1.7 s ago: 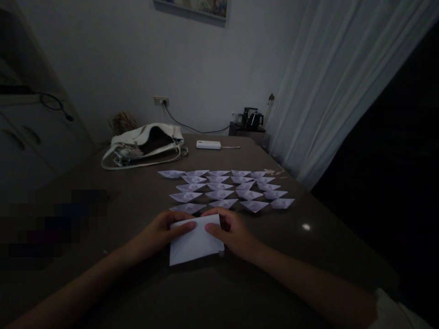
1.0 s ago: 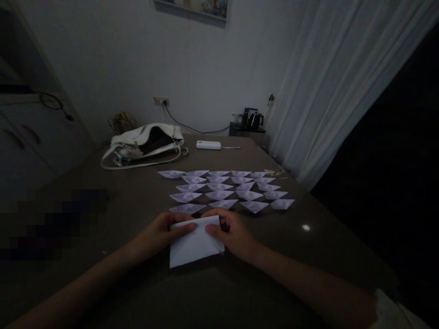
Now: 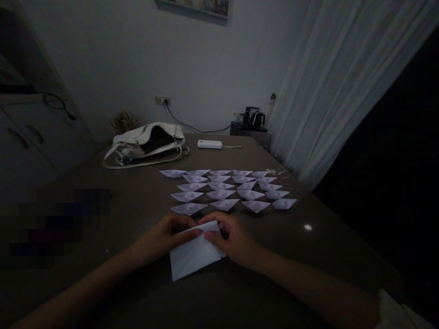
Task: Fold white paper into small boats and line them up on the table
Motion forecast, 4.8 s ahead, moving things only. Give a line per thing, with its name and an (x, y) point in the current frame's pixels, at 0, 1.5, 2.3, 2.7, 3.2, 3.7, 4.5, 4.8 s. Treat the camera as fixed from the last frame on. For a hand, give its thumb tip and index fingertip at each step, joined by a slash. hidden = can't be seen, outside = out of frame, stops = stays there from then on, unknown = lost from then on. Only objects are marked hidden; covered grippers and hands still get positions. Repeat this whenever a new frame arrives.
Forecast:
folded white paper sheet: (195, 249) (193, 258) (197, 247) (196, 249) (198, 245) (199, 243) (201, 238) (200, 238)
left hand: (203, 232)/(200, 237) (202, 231)/(196, 236) (196, 225)/(190, 229) (197, 225)/(191, 230) (196, 223)/(190, 228) (196, 221)/(189, 227) stops
right hand: (204, 235)/(198, 225) (202, 242)/(196, 223) (205, 232)/(201, 215) (205, 236)/(200, 218) (206, 231)/(202, 215) (207, 230)/(204, 213) (210, 225)/(208, 210) (209, 226)/(207, 210)

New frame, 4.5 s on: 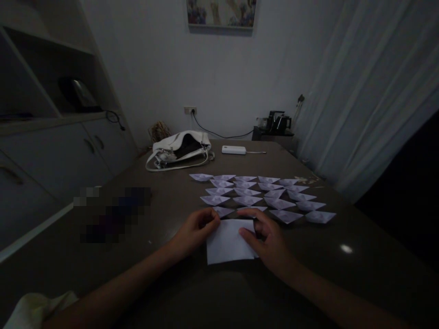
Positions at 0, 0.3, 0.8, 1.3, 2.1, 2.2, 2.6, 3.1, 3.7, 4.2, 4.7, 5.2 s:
folded white paper sheet: (231, 241) (230, 241) (232, 239) (233, 237) stops
left hand: (225, 220)/(218, 226) (225, 220)/(218, 226) (224, 217)/(217, 223) (222, 216)/(215, 222) stops

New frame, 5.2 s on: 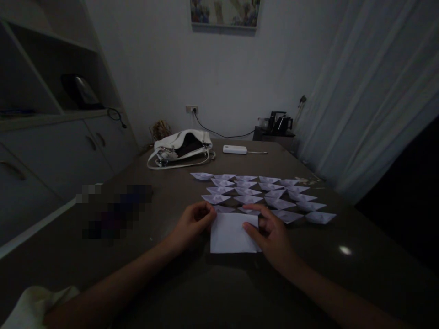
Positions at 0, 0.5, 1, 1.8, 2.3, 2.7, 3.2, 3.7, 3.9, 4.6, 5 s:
folded white paper sheet: (235, 233) (234, 234) (234, 235) (232, 239) (229, 250) (226, 256) (225, 227) (236, 225) (235, 223) (238, 219) (238, 223)
left hand: (223, 212)/(214, 218) (222, 214)/(215, 218) (223, 215)/(217, 218) (225, 217)/(219, 221) (227, 230)/(224, 234) (229, 236)/(225, 240) (221, 211)/(216, 218) (229, 221)/(218, 228) (226, 217)/(216, 226) (227, 216)/(218, 229) (222, 213)/(216, 225)
right hand: (243, 223)/(243, 208) (242, 224)/(242, 209) (242, 225)/(241, 210) (239, 228)/(237, 213) (236, 237)/(231, 218) (235, 242)/(229, 223) (233, 232)/(233, 224) (241, 219)/(246, 230) (241, 219)/(241, 226) (229, 239)/(227, 239) (227, 246)/(226, 240)

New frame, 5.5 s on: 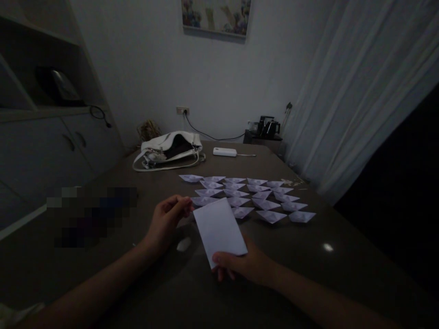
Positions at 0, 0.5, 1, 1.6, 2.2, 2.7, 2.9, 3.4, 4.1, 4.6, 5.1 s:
folded white paper sheet: (219, 232) (220, 206) (212, 250) (212, 261) stops
left hand: (192, 197)/(190, 209) (209, 212)/(199, 226) (209, 227)/(213, 216) (213, 272)/(222, 257) (217, 280)/(223, 249) (219, 271)/(226, 243) (218, 270)/(226, 241) (220, 272)/(226, 241) stops
right hand: (211, 258)/(212, 254) (233, 214)/(237, 228) (227, 231)/(233, 239) (232, 235)/(228, 237) (231, 237)/(229, 240) (230, 237)/(231, 239) (229, 239)/(233, 241) (230, 268)/(236, 267) (231, 255)/(237, 259) (227, 277)/(236, 278) (232, 299)/(239, 296)

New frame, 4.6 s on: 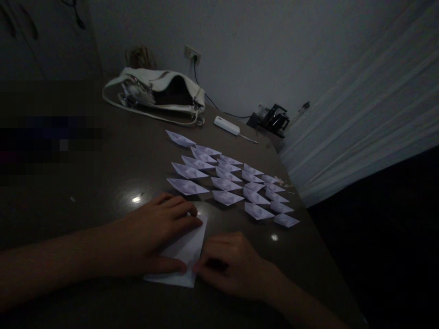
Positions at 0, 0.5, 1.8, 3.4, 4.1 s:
folded white paper sheet: (179, 250) (178, 250) (174, 266) stops
left hand: (184, 264)/(203, 230) (183, 264)/(203, 229) (178, 282)/(202, 245) unknown
right hand: (193, 271)/(202, 273) (192, 301)/(200, 295) (215, 226)/(217, 232) (184, 302)/(193, 304) (197, 267)/(203, 272)

